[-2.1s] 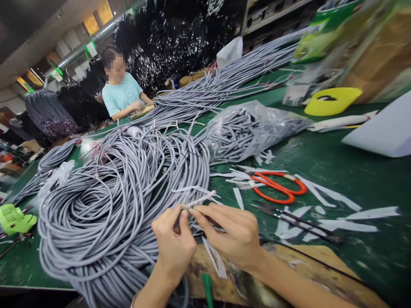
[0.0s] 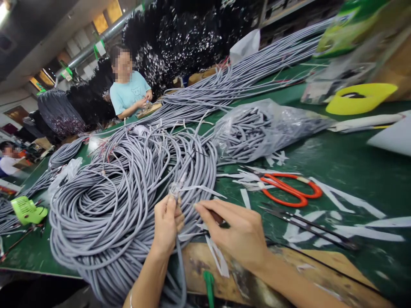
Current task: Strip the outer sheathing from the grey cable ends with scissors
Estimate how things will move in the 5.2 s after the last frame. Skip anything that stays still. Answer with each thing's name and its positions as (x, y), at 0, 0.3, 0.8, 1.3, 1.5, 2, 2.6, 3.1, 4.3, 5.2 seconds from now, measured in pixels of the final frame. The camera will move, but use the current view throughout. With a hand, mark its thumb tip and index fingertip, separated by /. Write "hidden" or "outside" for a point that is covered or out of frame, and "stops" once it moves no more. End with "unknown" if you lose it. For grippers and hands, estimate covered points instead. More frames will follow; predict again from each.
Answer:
grey cable with stripped end: (174, 204) (182, 207) (183, 207) (169, 203) (171, 203) (186, 205) (180, 210) (184, 209) (185, 210) (186, 221)
left hand: (176, 193)/(178, 204) (186, 199)/(181, 212) (189, 200)/(185, 215) (176, 198)/(180, 208) (175, 197)/(180, 207) (188, 201)/(187, 213) (184, 200)/(180, 214) (189, 202)/(192, 213) (188, 203)/(182, 219) (192, 207)/(185, 200)
right hand: (195, 208)/(193, 215) (196, 199)/(193, 206) (195, 200)/(193, 210) (200, 233)/(197, 240) (189, 210)/(193, 210) (201, 200)/(196, 203) (197, 202)/(194, 209) (199, 209)/(196, 220) (194, 206)/(193, 217) (217, 188)/(214, 190)

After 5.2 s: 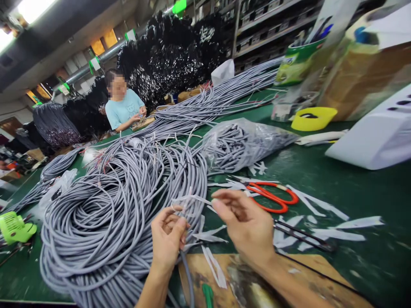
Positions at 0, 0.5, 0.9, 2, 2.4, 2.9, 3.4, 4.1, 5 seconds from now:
grey cable with stripped end: (183, 231) (183, 226) (183, 224) (174, 236) (178, 236) (188, 236) (207, 230) (185, 217) (186, 217)
left hand: (188, 216)/(182, 210) (190, 218)/(180, 212) (189, 219)/(185, 214) (178, 208)/(182, 213) (174, 204)/(175, 216) (166, 212)/(167, 218) (142, 201)/(141, 199) (189, 219)/(186, 213) (188, 217)/(189, 215)
right hand: (209, 198)/(207, 200) (193, 209)/(193, 216) (195, 219)/(198, 236) (182, 220)/(184, 231) (185, 220)/(186, 229) (189, 211)/(192, 220) (205, 201)/(206, 210) (207, 230)/(197, 231) (202, 211)/(192, 212)

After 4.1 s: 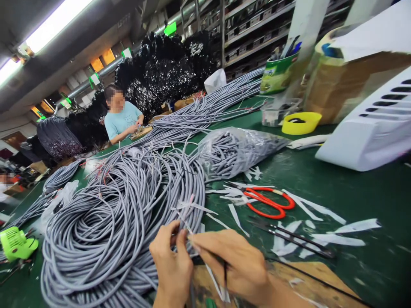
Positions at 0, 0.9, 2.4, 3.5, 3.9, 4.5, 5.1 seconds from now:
grey cable with stripped end: (182, 227) (183, 227) (176, 230) (181, 226) (180, 228) (186, 233) (173, 230)
thin dark metal blade tool: hidden (202, 233) (205, 239) (217, 228) (204, 233) (209, 227) (199, 221)
left hand: (186, 229)/(183, 223) (184, 227)/(186, 224) (173, 221)/(179, 240) (181, 223)/(189, 235) (180, 223)/(187, 241) (186, 225)/(188, 246) (167, 223)/(178, 231)
right hand: (201, 240)/(192, 240) (197, 220)/(188, 222) (190, 223)/(186, 234) (196, 215)/(194, 228) (192, 222)/(188, 221) (192, 221)/(188, 224) (195, 220)/(191, 217)

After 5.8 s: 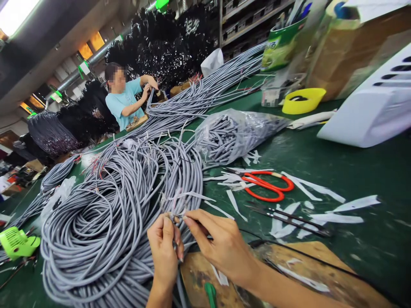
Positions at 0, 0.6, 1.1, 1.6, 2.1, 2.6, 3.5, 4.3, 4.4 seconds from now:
grey cable with stripped end: (175, 223) (178, 224) (171, 232) (182, 228) (181, 230) (182, 236) (175, 233) (176, 233) (174, 236)
thin dark metal blade tool: (187, 218) (204, 214) (198, 222) (199, 214) (203, 215) (202, 218) (198, 222) (202, 232) (201, 231)
left hand: (169, 216)/(177, 231) (175, 217)/(183, 229) (170, 216)/(176, 222) (187, 222)/(179, 227) (183, 223)/(186, 232) (185, 226)/(182, 225) (173, 217)/(176, 215) (173, 217)/(181, 222) (172, 217)/(176, 219)
right hand: (188, 216)/(182, 221) (199, 209)/(199, 223) (177, 223)/(180, 223) (179, 214)/(182, 223) (185, 217)/(190, 222) (179, 217)/(185, 216) (177, 219)/(182, 225) (187, 223)/(186, 230) (186, 226)/(185, 234)

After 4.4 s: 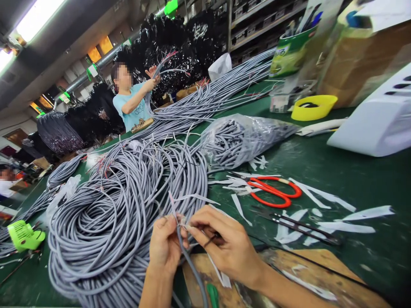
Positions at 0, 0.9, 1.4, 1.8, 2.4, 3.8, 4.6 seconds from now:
grey cable with stripped end: (179, 234) (186, 234) (183, 227) (180, 229) (181, 234) (174, 226) (186, 231)
thin dark metal blade tool: (205, 230) (222, 214) (209, 218) (211, 210) (225, 206) (220, 201) (219, 227)
left hand: (177, 216)/(181, 218) (187, 218)/(178, 218) (182, 219)/(188, 234) (178, 223)/(183, 236) (177, 227)/(187, 240) (175, 218)/(185, 221) (188, 227)/(199, 226)
right hand: (191, 224)/(190, 232) (200, 208)/(203, 214) (186, 214)/(190, 220) (201, 202)/(200, 209) (206, 194)/(209, 206) (200, 199)/(194, 202) (191, 215)/(211, 236)

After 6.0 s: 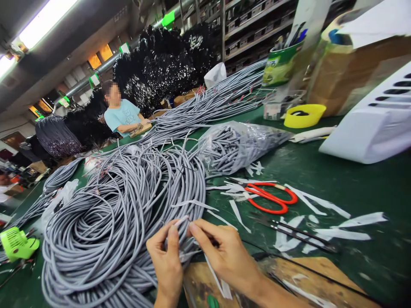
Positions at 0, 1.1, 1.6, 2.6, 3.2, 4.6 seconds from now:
grey cable with stripped end: (175, 227) (182, 226) (176, 233) (179, 230) (185, 240) (192, 242)
thin dark metal blade tool: (211, 239) hidden (207, 229) (210, 223) (220, 216) hidden
left hand: (176, 225)/(182, 221) (184, 227)/(192, 224) (175, 228)/(181, 230) (181, 226)/(189, 235) (184, 236)/(194, 242) (200, 241)/(202, 228)
right hand: (191, 225)/(191, 245) (221, 191)/(218, 199) (182, 224)/(192, 239) (189, 220)/(192, 230) (195, 210)/(207, 231) (277, 210)/(270, 209)

